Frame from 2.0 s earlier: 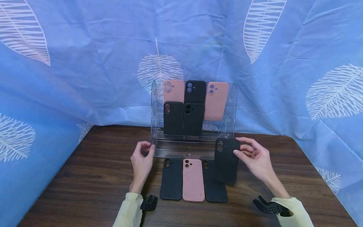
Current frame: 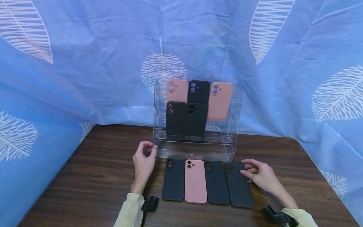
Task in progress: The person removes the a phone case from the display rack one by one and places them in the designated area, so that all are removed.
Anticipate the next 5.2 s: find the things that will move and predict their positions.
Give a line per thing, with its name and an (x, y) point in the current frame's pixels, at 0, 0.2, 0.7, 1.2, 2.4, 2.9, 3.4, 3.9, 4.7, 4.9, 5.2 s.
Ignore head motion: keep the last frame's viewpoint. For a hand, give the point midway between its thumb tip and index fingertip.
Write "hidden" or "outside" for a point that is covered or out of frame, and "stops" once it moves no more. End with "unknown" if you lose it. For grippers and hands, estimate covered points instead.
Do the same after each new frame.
right hand: (245, 167) (245, 168) (249, 160) (243, 141) (224, 119) (217, 114) (211, 110) (209, 110) (210, 115) (211, 114) (216, 109)

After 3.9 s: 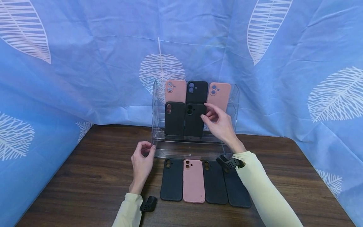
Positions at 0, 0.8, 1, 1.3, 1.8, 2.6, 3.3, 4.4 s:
black phone case: (195, 120) (195, 123) (196, 123) (200, 121) (204, 129) (208, 149) (217, 161) (243, 174)
right hand: (207, 110) (208, 115) (209, 114) (214, 109) (216, 114) (219, 131) (228, 142) (251, 153)

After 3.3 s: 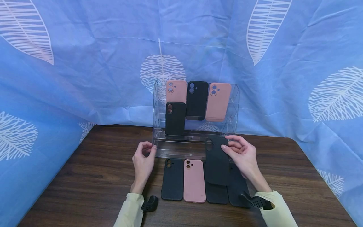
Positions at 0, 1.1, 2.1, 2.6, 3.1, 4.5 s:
black phone case: (217, 161) (243, 174) (260, 182) (262, 183) (260, 184) (259, 186)
right hand: (228, 142) (251, 152) (265, 158) (266, 160) (263, 162) (263, 165)

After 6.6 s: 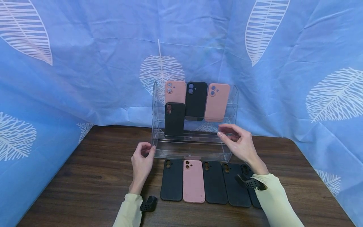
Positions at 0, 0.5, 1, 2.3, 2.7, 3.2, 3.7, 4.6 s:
black phone case: (175, 119) (175, 119) (175, 119) (175, 119) (174, 121) (173, 123) (175, 120) (188, 133)
right hand: (224, 131) (213, 123) (202, 116) (188, 110) (187, 112) (185, 114) (186, 110) (198, 118)

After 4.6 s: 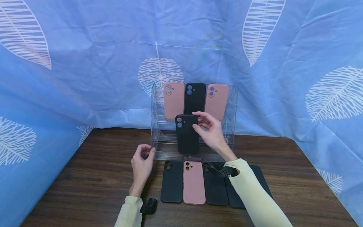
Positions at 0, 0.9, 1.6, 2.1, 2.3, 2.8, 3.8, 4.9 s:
black phone case: (187, 134) (208, 151) (221, 162) (235, 167) (239, 168) (255, 172) (278, 180) (280, 183)
right hand: (197, 119) (218, 134) (232, 144) (246, 149) (251, 150) (265, 152) (285, 157) (282, 162)

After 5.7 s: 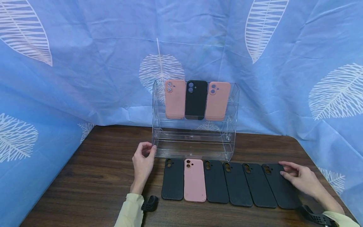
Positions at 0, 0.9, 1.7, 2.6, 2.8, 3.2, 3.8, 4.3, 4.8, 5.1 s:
right hand: (284, 166) (285, 168) (263, 148) (244, 133) (241, 130) stops

